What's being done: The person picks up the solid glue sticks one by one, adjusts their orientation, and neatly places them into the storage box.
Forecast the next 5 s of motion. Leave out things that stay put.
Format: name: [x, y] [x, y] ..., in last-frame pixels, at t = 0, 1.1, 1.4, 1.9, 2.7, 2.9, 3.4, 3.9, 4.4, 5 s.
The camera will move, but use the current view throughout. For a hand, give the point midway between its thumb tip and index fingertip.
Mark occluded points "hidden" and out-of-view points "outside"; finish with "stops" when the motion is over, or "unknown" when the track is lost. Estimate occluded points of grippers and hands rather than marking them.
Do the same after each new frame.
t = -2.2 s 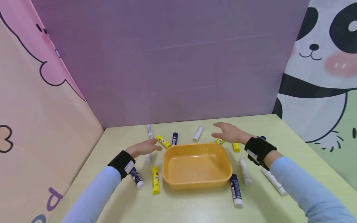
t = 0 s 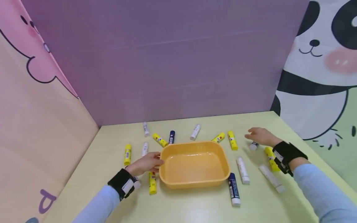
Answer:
dark blue glue stick: [255, 144] [255, 144] [254, 143] [254, 143] [252, 143] [252, 143] [251, 142] [250, 140] [241, 135] [230, 134]
right hand: [247, 133] [259, 136] [258, 137] [255, 140] [252, 141] [252, 141] [251, 142] [251, 140] [241, 136] [229, 134]

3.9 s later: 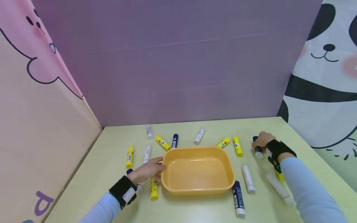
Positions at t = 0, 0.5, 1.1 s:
dark blue glue stick: [257, 147] [247, 142] [236, 140]
right hand: [257, 146] [246, 142] [234, 139]

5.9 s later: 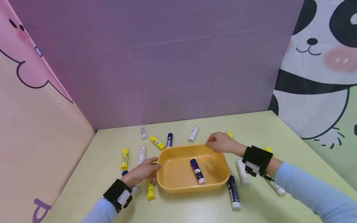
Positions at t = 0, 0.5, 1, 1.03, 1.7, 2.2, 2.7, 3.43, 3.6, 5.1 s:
right hand: [208, 144] [221, 134] [233, 138] [233, 138] [234, 138] [231, 140] [231, 141] [231, 140] [232, 139] [230, 137]

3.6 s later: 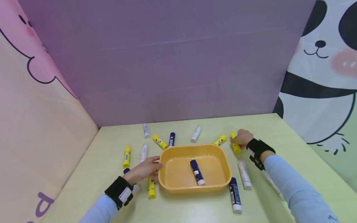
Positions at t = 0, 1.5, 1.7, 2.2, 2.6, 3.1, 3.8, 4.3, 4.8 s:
yellow glue stick: [235, 142] [234, 137] [232, 139] [226, 145] [218, 152] [209, 159] [207, 170] [206, 172] [203, 172]
right hand: [235, 141] [233, 138] [231, 138] [223, 144] [216, 152] [208, 160] [206, 169] [205, 174] [203, 169]

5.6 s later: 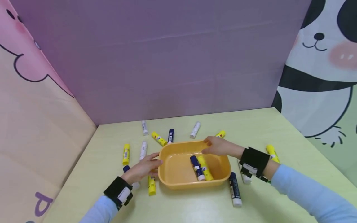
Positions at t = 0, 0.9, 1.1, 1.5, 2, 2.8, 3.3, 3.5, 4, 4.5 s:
right hand: [204, 147] [219, 138] [221, 137] [231, 134] [250, 135] [274, 146] [275, 153] [274, 156] stops

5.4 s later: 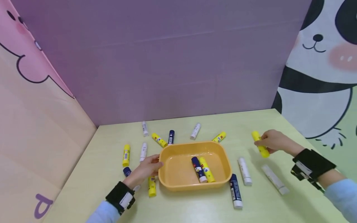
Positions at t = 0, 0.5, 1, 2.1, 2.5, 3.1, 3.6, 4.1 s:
thick yellow glue stick: [261, 144] [245, 141] [231, 142] [213, 160] [213, 162] [213, 164] [209, 166] [212, 168]
right hand: [258, 145] [243, 141] [228, 141] [209, 161] [210, 163] [209, 165] [207, 164] [205, 154]

